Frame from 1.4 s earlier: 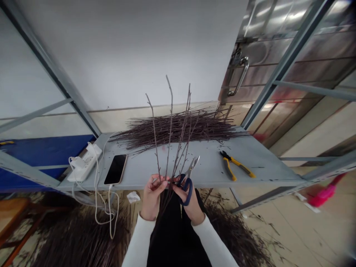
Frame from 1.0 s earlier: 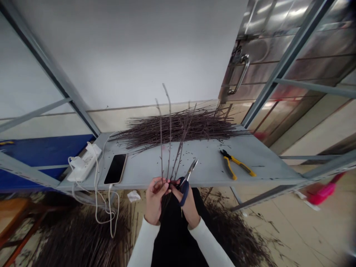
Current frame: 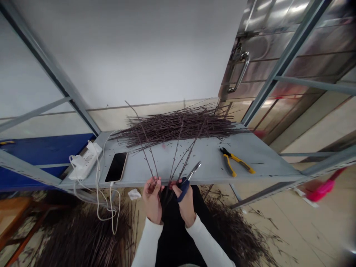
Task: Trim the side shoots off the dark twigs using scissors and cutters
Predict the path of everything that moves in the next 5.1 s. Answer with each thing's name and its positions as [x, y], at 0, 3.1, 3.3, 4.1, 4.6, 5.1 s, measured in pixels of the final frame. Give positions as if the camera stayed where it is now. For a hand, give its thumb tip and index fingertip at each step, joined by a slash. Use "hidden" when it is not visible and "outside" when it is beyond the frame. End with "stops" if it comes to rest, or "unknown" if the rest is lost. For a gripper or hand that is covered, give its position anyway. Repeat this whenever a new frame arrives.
navy-handled scissors: [187, 180] [201, 143] [201, 140] [204, 143] [209, 147] [214, 149]
small bunch of dark twigs: [170, 167] hidden [179, 170] [182, 172] stops
right hand: [173, 184]/[179, 184] [211, 136]/[209, 160] [213, 133]/[211, 159] [219, 139]/[213, 163] [233, 147]/[220, 165] [231, 154]/[229, 168]

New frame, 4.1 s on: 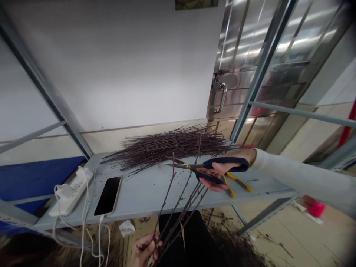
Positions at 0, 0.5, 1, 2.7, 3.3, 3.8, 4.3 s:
navy-handled scissors: [201, 168] [207, 172] [211, 175] [201, 170] [215, 149] [196, 148] [186, 134]
small bunch of dark twigs: [181, 197] [183, 198] [183, 199] hidden hidden [183, 193] [178, 181]
right hand: [215, 166]/[213, 188] [229, 175]/[220, 191] [228, 182]/[228, 193] [198, 172]/[220, 187] [204, 166]/[212, 167] [184, 156]/[193, 156] [178, 143]/[183, 143]

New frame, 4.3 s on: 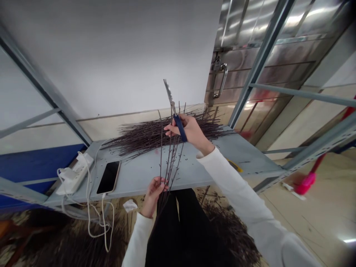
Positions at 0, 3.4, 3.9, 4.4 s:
navy-handled scissors: [176, 116] [195, 144] [197, 144] [200, 153]
small bunch of dark twigs: [170, 162] hidden [175, 167] [172, 163]
right hand: [167, 126]/[174, 126] [193, 140]/[202, 165] [196, 143]/[205, 162] [195, 165]/[204, 162]

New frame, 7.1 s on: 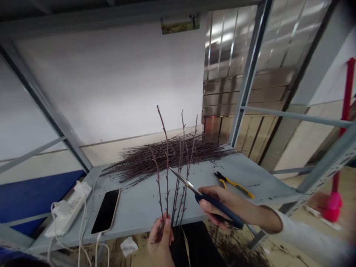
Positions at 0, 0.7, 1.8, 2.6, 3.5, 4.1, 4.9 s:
navy-handled scissors: [199, 195] [199, 213] [188, 228] [187, 224] [186, 198] [185, 186] [186, 173]
small bunch of dark twigs: [174, 185] [172, 188] [172, 183] [171, 183] [168, 183] [166, 179] [170, 175]
left hand: [168, 218]/[163, 215] [167, 218]/[163, 215] [168, 217]/[164, 217] [166, 219]/[161, 219] [158, 205]/[158, 203] [161, 201]/[161, 200] [165, 207]/[168, 207]
right hand: [197, 204]/[204, 209] [198, 223]/[207, 226] [187, 225]/[191, 260] [178, 224]/[185, 244] unknown

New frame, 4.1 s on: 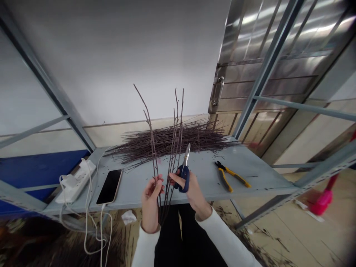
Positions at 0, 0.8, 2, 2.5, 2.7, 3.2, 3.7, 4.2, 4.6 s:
navy-handled scissors: [185, 169] [188, 158] [191, 165] [196, 170] [194, 170] [208, 171] [207, 186] [197, 181] [198, 181]
small bunch of dark twigs: [167, 162] [171, 158] [171, 167] [173, 165] [175, 169] [179, 171] [180, 173] [175, 170] [175, 168]
left hand: [161, 181]/[161, 180] [165, 187]/[167, 187] [162, 190]/[162, 191] [163, 194]/[162, 195] [165, 195]/[163, 196] [167, 196]/[164, 198] [168, 196]/[165, 198] [162, 196]/[161, 198] [163, 196]/[161, 199]
right hand: [170, 173]/[177, 175] [173, 161]/[180, 164] [177, 169]/[184, 173] [180, 172]/[185, 178] [180, 173]/[186, 177] [204, 173]/[200, 178] [198, 188]/[198, 178] [194, 184]/[200, 180] [195, 183]/[201, 181]

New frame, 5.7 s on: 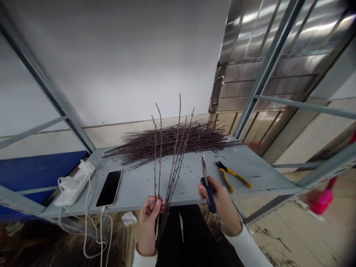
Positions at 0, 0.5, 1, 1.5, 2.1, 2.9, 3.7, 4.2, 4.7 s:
navy-handled scissors: [206, 182] [199, 189] [195, 192] [194, 194] [219, 173] [200, 153] [203, 153] [204, 163] [184, 178]
left hand: [161, 200]/[159, 201] [161, 201]/[159, 201] [164, 204]/[161, 200] [168, 204]/[165, 203] [165, 202]/[161, 202] [163, 204]/[158, 204] [163, 206]/[157, 205] [164, 203]/[159, 203] [165, 203]/[160, 204]
right hand: [196, 184]/[204, 191] [190, 193]/[195, 197] [186, 199]/[196, 202] [185, 198]/[199, 200] [210, 176]/[222, 174] [201, 159]/[205, 152] [201, 158]/[211, 156] [193, 168]/[202, 174] [170, 183]/[178, 186]

